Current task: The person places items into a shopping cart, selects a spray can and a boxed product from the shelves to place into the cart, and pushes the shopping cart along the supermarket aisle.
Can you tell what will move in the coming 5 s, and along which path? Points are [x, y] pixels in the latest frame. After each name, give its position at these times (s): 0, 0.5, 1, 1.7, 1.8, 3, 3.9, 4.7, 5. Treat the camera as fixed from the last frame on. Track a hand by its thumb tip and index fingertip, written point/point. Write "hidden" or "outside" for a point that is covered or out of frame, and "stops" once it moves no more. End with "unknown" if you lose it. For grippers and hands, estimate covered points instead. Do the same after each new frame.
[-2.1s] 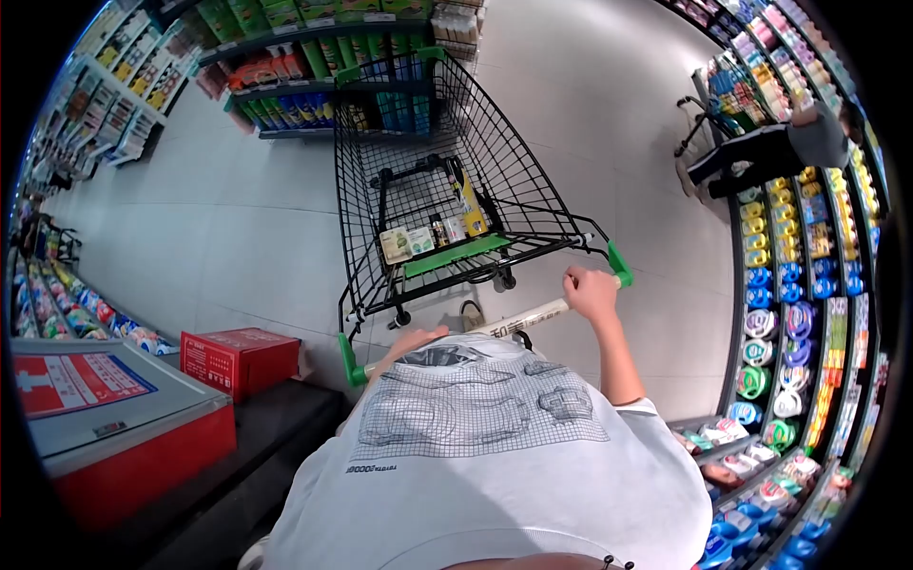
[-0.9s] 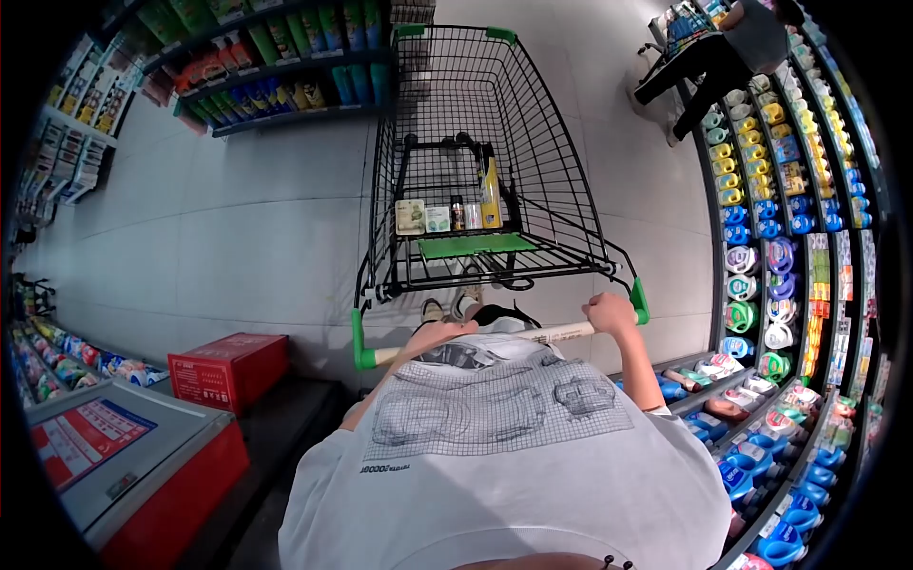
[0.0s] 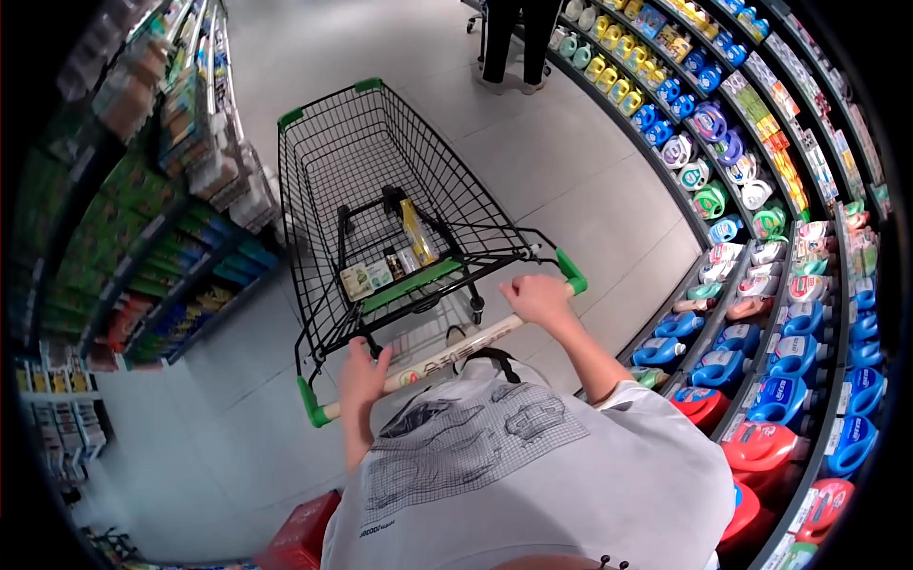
black wire shopping cart with green trim: [388, 228] [388, 153] [352, 107] [324, 75] [324, 73] [312, 48] [281, 45] [279, 34] [278, 29]
left hand: [386, 351]/[361, 341] [356, 264]/[333, 257] [339, 198]/[318, 195] [323, 137]/[304, 138] [324, 132]/[305, 133] [319, 85]/[307, 90] [284, 66]/[271, 74] [282, 54]/[272, 61] [280, 48]/[271, 53]
right hand: [503, 287]/[520, 297] [468, 215]/[478, 199] [438, 153]/[450, 138] [415, 106]/[423, 92] [416, 101]/[423, 88] [387, 46]/[390, 41] [349, 41]/[352, 33] [341, 30]/[345, 24] [336, 23]/[339, 18]

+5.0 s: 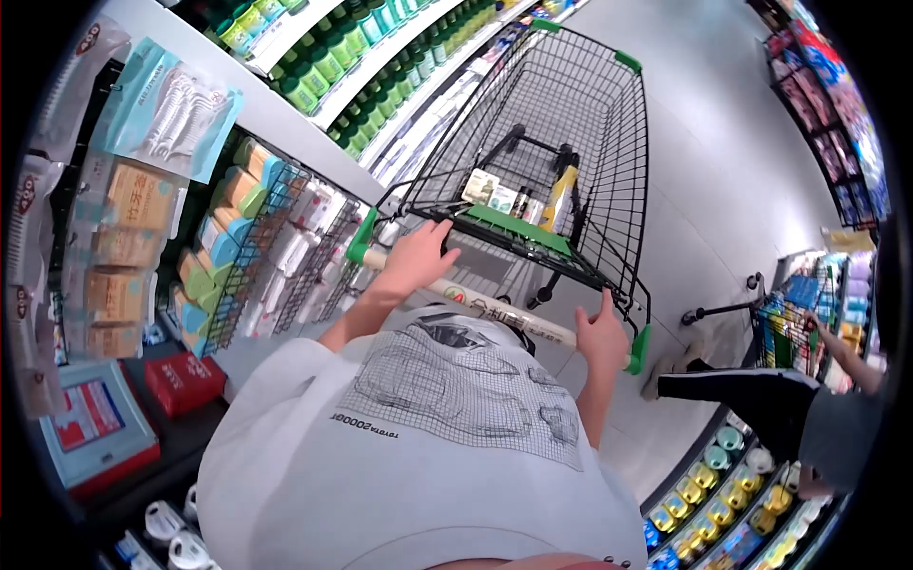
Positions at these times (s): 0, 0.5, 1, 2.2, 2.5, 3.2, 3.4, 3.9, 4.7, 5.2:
black wire shopping cart with green trim: [531, 168] [563, 129] [551, 84] [575, 61] [596, 60] [602, 61] [591, 53] [565, 36] [572, 32] [593, 30]
left hand: [456, 251]/[447, 225] [488, 183]/[479, 158] [512, 119]/[498, 106] [541, 87]/[527, 75] [550, 81]/[534, 68] [553, 79]/[542, 70] [550, 72]/[539, 64] [545, 54]/[535, 43] [554, 48]/[544, 41] [570, 43]/[560, 38]
right hand: [580, 312]/[608, 291] [607, 237]/[630, 223] [607, 175]/[628, 166] [619, 136]/[634, 135] [623, 127]/[632, 123] [629, 121]/[637, 118] [624, 115]/[632, 110] [615, 102]/[625, 95] [623, 91]/[629, 86] [632, 82]/[637, 78]

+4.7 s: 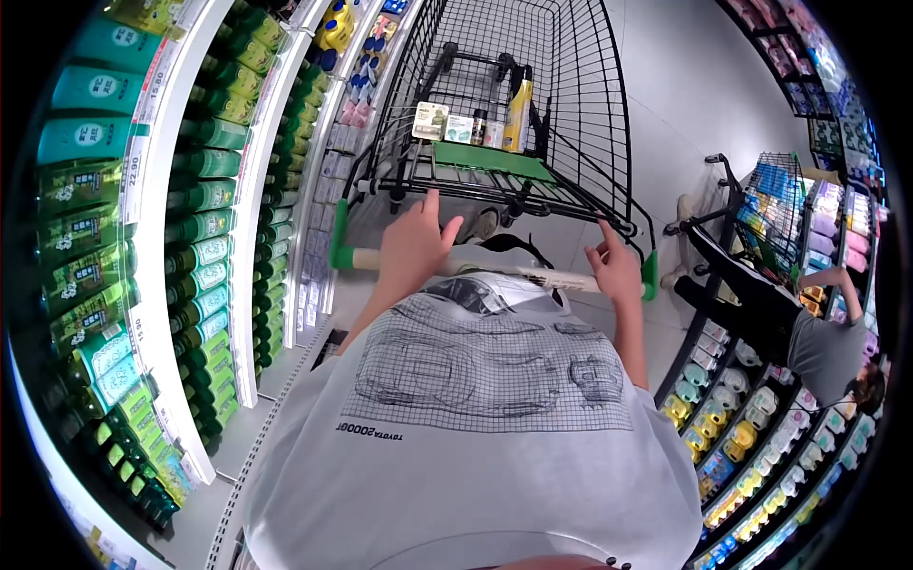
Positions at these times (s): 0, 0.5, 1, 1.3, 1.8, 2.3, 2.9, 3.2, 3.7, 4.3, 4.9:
black wire shopping cart with green trim: [488, 100] [533, 52] [581, 23] [590, 17] outside outside outside outside outside outside outside
left hand: [456, 223]/[431, 188] [487, 160]/[464, 134] [501, 100]/[486, 71] [501, 76]/[486, 54] [499, 50]/[480, 31] [517, 24]/[490, 8] [529, 8]/outside [531, 3]/outside outside outside outside
right hand: [589, 252]/[602, 218] [609, 200]/[620, 165] [622, 143]/[629, 123] [622, 125]/[631, 107] [616, 107]/[623, 87] [623, 80]/[625, 61] [624, 58]/[629, 42] [625, 52]/[631, 33] [622, 24]/[628, 13] [615, 3]/outside outside

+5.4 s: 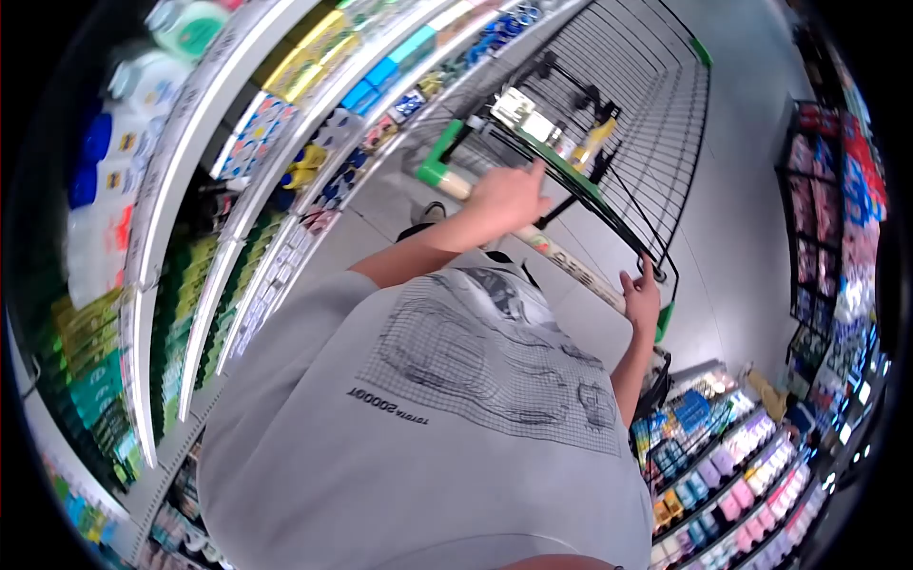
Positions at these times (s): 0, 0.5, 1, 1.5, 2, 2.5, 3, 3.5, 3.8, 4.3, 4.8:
black wire shopping cart with green trim: [582, 114] [576, 113] [573, 118] [560, 135] [557, 141] [578, 129] [616, 112] [640, 94] [654, 102] stops
left hand: [548, 201]/[532, 171] [552, 189]/[536, 164] [533, 209]/[517, 185] [483, 263]/[475, 230] [456, 283]/[454, 258] [499, 229]/[489, 219] [599, 148]/[590, 144] [583, 52]/[592, 45] [605, 41]/[616, 42] [457, 29]/[445, 11] [445, 37]/[435, 22]
right hand: [623, 275]/[644, 254] [628, 267]/[650, 247] [612, 284]/[635, 265] [570, 331]/[598, 311] [556, 362]/[568, 350] [589, 320]/[592, 315] [611, 172]/[624, 152] [588, 86]/[598, 57] [595, 74]/[605, 63] [477, 59]/[477, 47] [447, 56]/[451, 54]

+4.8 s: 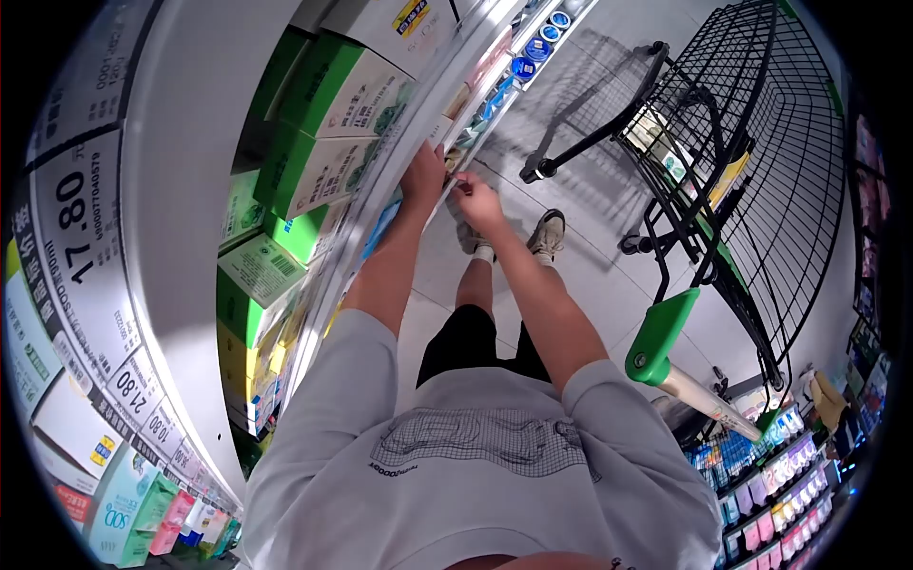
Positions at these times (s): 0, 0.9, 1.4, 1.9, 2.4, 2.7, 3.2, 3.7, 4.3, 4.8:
pale yellow box with blue oval logo: hidden [660, 425] [823, 359] [816, 350] [810, 324] [809, 330] [794, 335] [801, 341] [795, 347] [796, 354]
left hand: [443, 151]/[422, 129] [772, 194]/[708, 56] [838, 369]/[853, 310] [828, 357]/[835, 327] [823, 327]/[830, 287] [826, 321]/[828, 292] [812, 339]/[813, 303] [797, 350]/[816, 297] [782, 360]/[815, 302] [791, 361]/[821, 304]
right hand: [451, 189]/[457, 174] [559, 457]/[635, 389] [805, 393]/[802, 356] unknown

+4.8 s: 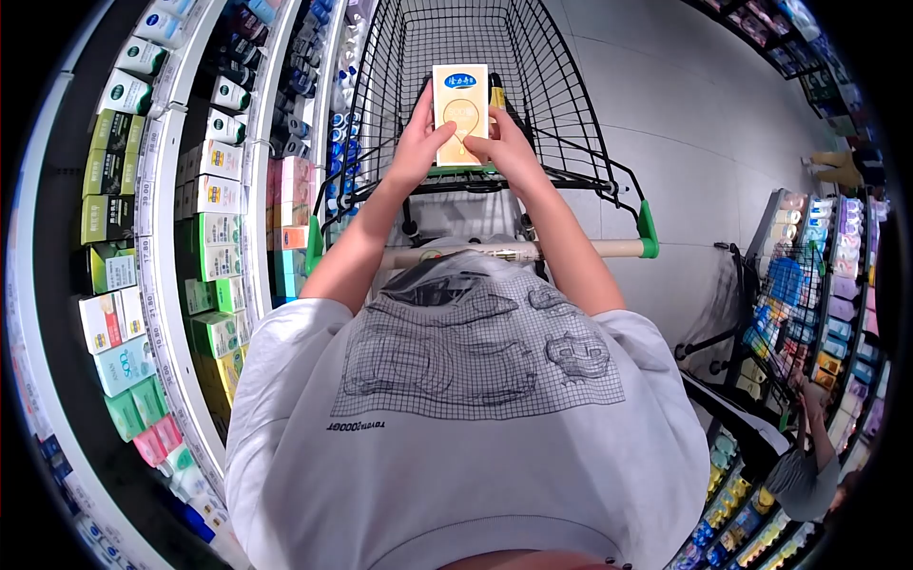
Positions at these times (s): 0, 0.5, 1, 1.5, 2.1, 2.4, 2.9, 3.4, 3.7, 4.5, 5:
black wire shopping cart with green trim: [495, 97] [495, 97] [495, 97] [495, 97] [495, 97] [495, 97] [495, 97] [495, 97] [495, 97] [518, 106] [516, 57]
pale yellow box with blue oval logo: [461, 115] [466, 116] [461, 124] [459, 112] [503, 128] [533, 145] [526, 153] [524, 149] [520, 133] stops
left hand: [453, 123]/[432, 82] [452, 127]/[433, 83] [457, 122]/[439, 85] [451, 87]/[450, 84] [491, 105]/[495, 109] [512, 140]/[508, 133] [502, 155]/[497, 148] [485, 146]/[479, 147] [481, 114]/[472, 118] [406, 219]/[384, 236] [413, 146]/[396, 151]
right hand: [466, 134]/[476, 112] [472, 123]/[474, 112] [467, 123]/[475, 113] [457, 73]/[462, 63] [480, 112]/[490, 115] [510, 140]/[536, 142] [511, 147]/[524, 140] [507, 150]/[512, 149] [489, 108]/[498, 98] [564, 234]/[570, 245] [573, 158]/[587, 150]

